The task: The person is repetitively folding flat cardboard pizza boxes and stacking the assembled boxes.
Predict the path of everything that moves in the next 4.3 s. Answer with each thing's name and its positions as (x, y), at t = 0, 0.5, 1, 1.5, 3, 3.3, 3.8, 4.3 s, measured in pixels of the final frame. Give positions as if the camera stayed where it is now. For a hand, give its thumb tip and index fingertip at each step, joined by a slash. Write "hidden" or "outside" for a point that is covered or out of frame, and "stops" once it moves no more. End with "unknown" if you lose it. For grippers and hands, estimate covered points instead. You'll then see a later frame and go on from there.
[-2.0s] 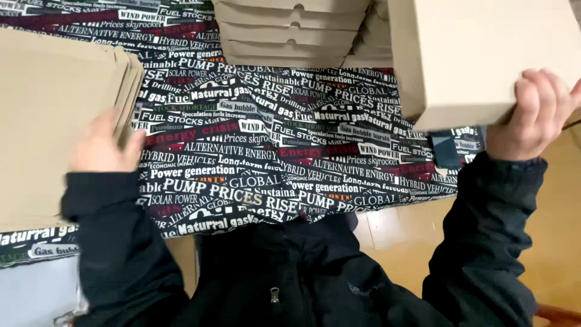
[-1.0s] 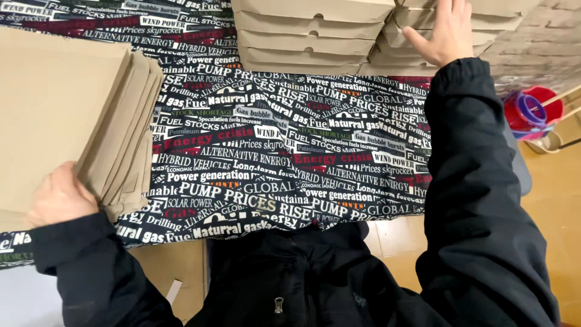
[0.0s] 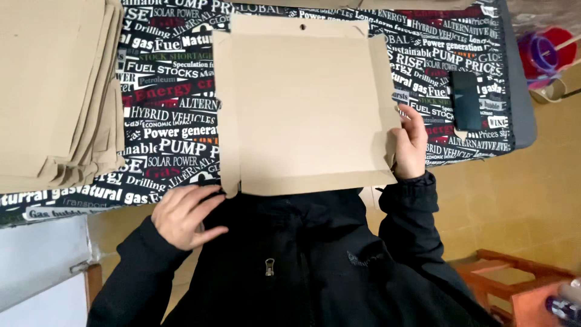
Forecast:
cardboard pizza box base with finger hole: (304, 107) (306, 104) (300, 98) (301, 101) (264, 109) (283, 107) (305, 88) (311, 89)
left hand: (230, 226)/(224, 196) (234, 184)/(232, 181) (252, 173)/(249, 173) (247, 181)/(253, 179) (234, 166)/(232, 153) (207, 161)/(202, 155) (255, 156)/(247, 154) (250, 167)/(245, 167)
right hand: (394, 132)/(398, 106) (374, 182)/(376, 142) (368, 162)/(368, 159) (370, 160)/(370, 157) (331, 159)/(327, 153) (352, 149)/(350, 137) (379, 131)/(381, 113) (390, 137)/(395, 113)

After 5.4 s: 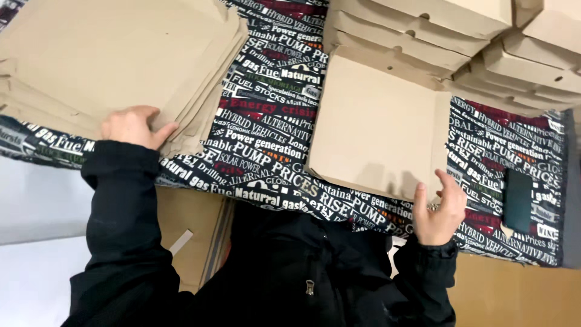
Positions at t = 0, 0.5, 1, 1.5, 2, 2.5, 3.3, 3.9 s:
cardboard pizza box base with finger hole: (381, 125) (398, 124) stops
cardboard pizza box lid: (118, 55) (106, 65) (136, 99) (175, 98) (174, 103) (158, 104) (160, 102) (161, 100)
left hand: (178, 125)/(155, 112) (136, 109)/(138, 105) (201, 183)/(205, 177) (94, 130)/(81, 104) (72, 120)/(79, 102) (72, 116)/(72, 116) (88, 121)/(82, 113) (86, 117)/(79, 112)
right hand: (425, 184)/(437, 172) (302, 193)/(299, 173) (231, 159)/(230, 142) (261, 145)/(267, 144) (226, 199)/(224, 151) (214, 184)/(211, 178) (224, 175)/(225, 176) (223, 174)/(223, 174)

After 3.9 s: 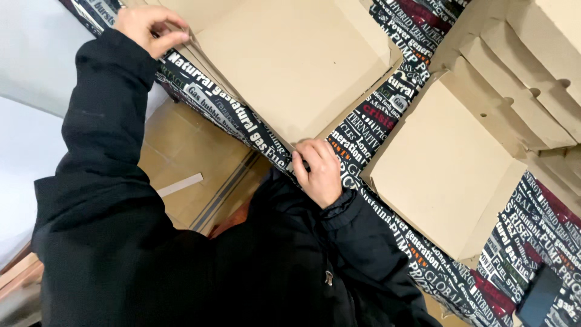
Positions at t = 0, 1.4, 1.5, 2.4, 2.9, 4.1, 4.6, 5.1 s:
cardboard pizza box base with finger hole: (447, 168) (447, 168) (447, 168) (447, 168) (447, 168) (409, 161) (424, 182) (413, 178)
cardboard pizza box lid: (289, 56) (277, 65) (278, 78) (348, 128) (373, 140) hidden outside outside
left hand: (187, 35)/(184, 27) (157, 45)/(163, 43) (158, 50)/(158, 43) (217, 80)/(224, 74) (262, 77)/(271, 71) (366, 198)/(370, 186) (373, 207)/(371, 203) (376, 209)/(365, 204)
right hand: (296, 150)/(295, 150) (380, 178)/(407, 154) (436, 179)/(472, 168) (507, 202)/(499, 171) (508, 225)/(501, 193) unknown

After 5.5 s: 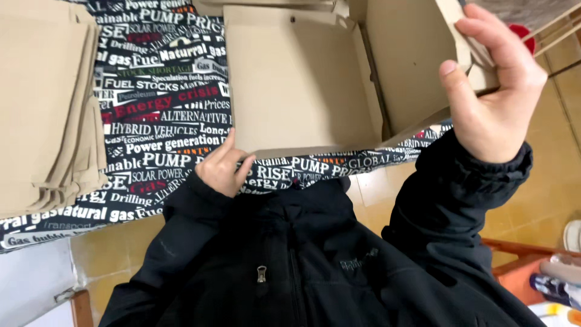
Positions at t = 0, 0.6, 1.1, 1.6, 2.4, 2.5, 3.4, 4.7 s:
cardboard pizza box base with finger hole: (300, 82) (304, 88) (248, 104) hidden hidden hidden hidden hidden
cardboard pizza box lid: (422, 64) (428, 77) (315, 76) (306, 84) (307, 86) (310, 85) (298, 85) (298, 88)
left hand: (254, 154)/(244, 160) (262, 161)/(250, 160) (270, 165)/(263, 159) (246, 143)/(235, 119) (260, 149)/(248, 124) (263, 161)/(244, 123) (249, 25)/(212, 21) (226, 10)/(224, 5)
right hand: (449, 58)/(464, 22) (472, 53)/(492, 27) (281, 119)/(267, 101) (246, 153)/(238, 136) (242, 151)/(241, 139) (246, 154)/(248, 137) (370, 113)/(376, 109) (370, 117)/(376, 109)

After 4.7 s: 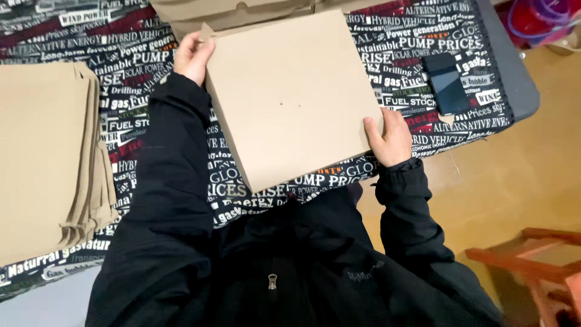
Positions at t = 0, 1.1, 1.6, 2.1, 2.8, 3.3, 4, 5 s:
cardboard pizza box lid: (290, 102) (277, 122) (277, 123) (276, 121) (272, 133) (244, 128) outside hidden
flat cardboard pizza box blank: (38, 154) (38, 154) (38, 154) (38, 154) (38, 154) (38, 154) (38, 154) outside
left hand: (211, 41)/(209, 36) (184, 62)/(188, 62) (196, 73)/(186, 81) (177, 58)/(169, 63) (199, 85)/(207, 74) (158, 76)/(169, 62) (52, 13)/outside (80, 203)/(59, 205)
right hand: (369, 121)/(376, 110) (360, 126)/(364, 114) (360, 127)/(364, 115) (359, 125)/(364, 115) (357, 129)/(365, 107) (332, 173)/(338, 145) outside outside

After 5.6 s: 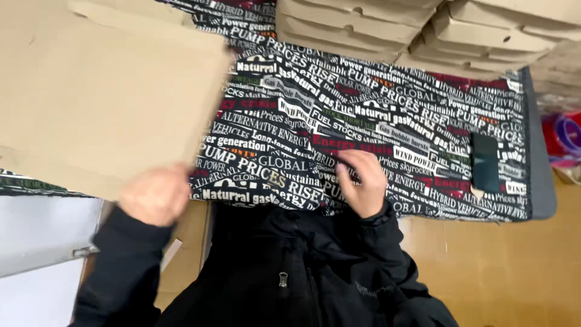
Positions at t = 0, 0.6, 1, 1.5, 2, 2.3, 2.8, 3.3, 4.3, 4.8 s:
flat cardboard pizza box blank: (104, 100) (269, 141) (330, 125) (338, 124) (339, 125) (330, 132) (329, 129) (331, 124) (305, 126) (290, 120)
flat cardboard pizza box blank: hidden (147, 91) (147, 91) (147, 91) (147, 91) (147, 91) (147, 91) (147, 91) (90, 119) (55, 147)
left hand: (185, 177)/(185, 171) (256, 242)/(259, 232) (253, 203)/(254, 195) (272, 177)/(272, 176) (280, 185)/(279, 172) (259, 177)/(257, 177) (267, 181)/(259, 182) (281, 174)/(273, 173) (104, 143)/(111, 148) (124, 194)/(130, 188)
right hand: (339, 163)/(339, 154) (320, 201)/(316, 195) (342, 194)/(339, 186) (342, 193)/(337, 186) (338, 198)/(334, 191) (414, 163)/(415, 151) (405, 179)/(402, 169) (394, 174)/(398, 157) (273, 195)/(269, 179) (171, 161)/(161, 125)

